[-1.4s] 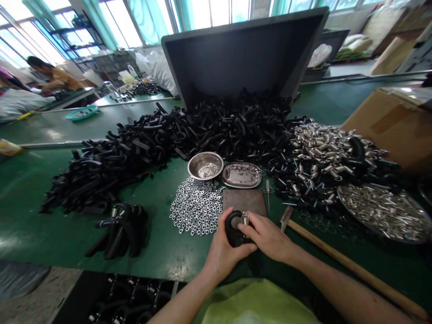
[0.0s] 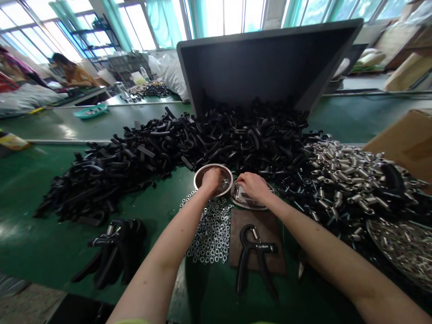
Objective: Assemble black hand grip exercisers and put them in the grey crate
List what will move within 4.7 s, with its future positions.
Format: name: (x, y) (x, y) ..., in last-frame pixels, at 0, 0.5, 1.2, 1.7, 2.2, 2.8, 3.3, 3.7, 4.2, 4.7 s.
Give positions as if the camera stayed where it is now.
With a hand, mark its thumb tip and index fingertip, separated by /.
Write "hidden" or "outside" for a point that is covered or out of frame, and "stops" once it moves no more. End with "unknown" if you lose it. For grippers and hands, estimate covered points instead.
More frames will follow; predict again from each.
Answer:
left hand: (220, 176)/(221, 176) (206, 171)/(205, 173) (210, 178)/(211, 174) (218, 190)/(220, 180) (226, 201)/(226, 194) (239, 217)/(239, 211) (240, 216)/(239, 212) (250, 215)/(244, 210) (233, 219)/(233, 209) (249, 265)/(255, 242)
right hand: (238, 181)/(237, 183) (214, 186)/(215, 185) (235, 187)/(231, 187) (255, 222)/(256, 226) (253, 225)/(253, 229) (243, 215)/(237, 210) (242, 214)/(241, 215) (250, 206)/(254, 205) (256, 242)/(254, 245) (261, 256)/(254, 252)

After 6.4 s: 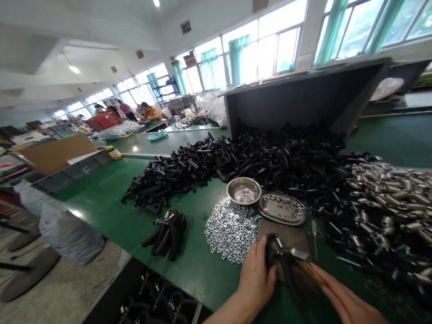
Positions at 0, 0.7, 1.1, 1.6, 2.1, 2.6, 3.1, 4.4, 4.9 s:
wooden-handled hammer: hidden (370, 306) (363, 302) outside (354, 292) (354, 292) (354, 292) (354, 292) outside
left hand: (270, 269)/(266, 238) (266, 258)/(269, 240) (266, 259)/(269, 242) (272, 259)/(274, 247) (289, 274)/(286, 257) (277, 214)/(279, 213) (274, 211)/(277, 211) (283, 252)/(282, 251) (283, 253)/(280, 251)

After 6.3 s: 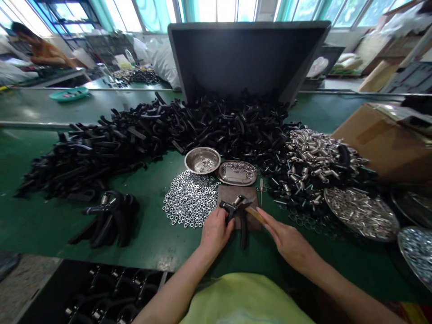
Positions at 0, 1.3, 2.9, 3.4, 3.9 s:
black hand grip exerciser: (237, 217) (104, 209) hidden hidden hidden
stack of black hand grip exercisers: (109, 218) (109, 218) (102, 220) (102, 236) (117, 233)
left hand: (230, 219)/(228, 219) (95, 215)/(90, 218) (72, 222)/(100, 219) (122, 262)/(128, 231) (140, 248)/(141, 222)

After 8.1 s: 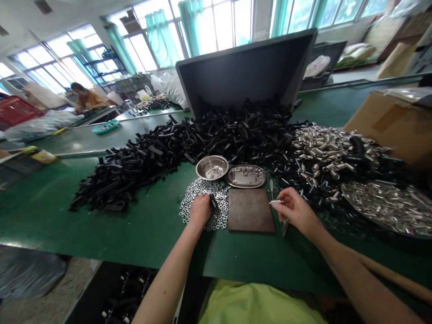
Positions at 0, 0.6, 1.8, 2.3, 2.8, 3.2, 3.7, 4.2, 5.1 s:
black plastic grip handle: (212, 202) (225, 229) (247, 231) (239, 218) (230, 220) (230, 215) (243, 217) (243, 220) (238, 217)
silver metal spring: (277, 202) (249, 221) (254, 212) (247, 207) (234, 201) (234, 197) (240, 199) (247, 202) (231, 198)
adjusting screw with black knob: hidden hidden hidden hidden hidden hidden hidden (279, 170) (240, 207)
left hand: (206, 203)/(211, 201) (245, 223)/(242, 217) (261, 222)/(255, 223) (251, 214)/(246, 217) (239, 209)/(237, 217) (229, 198)/(238, 209) (245, 202)/(251, 216) (238, 200)/(252, 214) (236, 202)/(238, 209)
right hand: (271, 202)/(278, 200) (246, 225)/(245, 222) (254, 213)/(249, 211) (248, 207)/(245, 206) (248, 174)/(244, 174) (247, 174)/(246, 176) (246, 204)/(240, 205) (278, 172)/(281, 169) (245, 202)/(242, 205)

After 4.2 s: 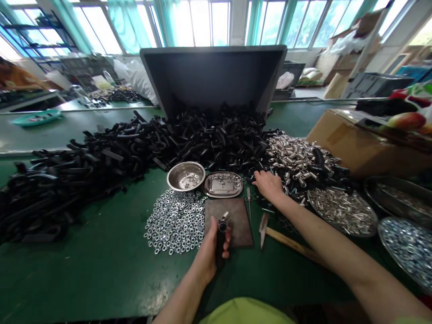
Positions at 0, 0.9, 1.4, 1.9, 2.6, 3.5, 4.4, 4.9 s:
black plastic grip handle: (221, 239) (215, 238) (210, 237) (209, 223) (221, 226) stops
silver metal spring: (225, 217) (208, 215) (203, 212) (212, 203) (226, 213) stops
adjusting screw with black knob: (256, 178) (218, 226) (217, 226) (218, 216) (223, 233) stops
left hand: (215, 216)/(231, 230) (213, 219)/(216, 227) (209, 219)/(211, 225) (219, 218)/(205, 214) (229, 236)/(218, 216) (225, 237)/(219, 219) (225, 237)/(219, 223) (227, 239)/(223, 215)
right hand: (255, 180)/(257, 178) (223, 220)/(220, 222) (220, 229)/(216, 218) (222, 211)/(220, 218) (193, 180)/(189, 181) (189, 174)/(185, 174) (220, 221)/(217, 224) (228, 180)/(227, 183)

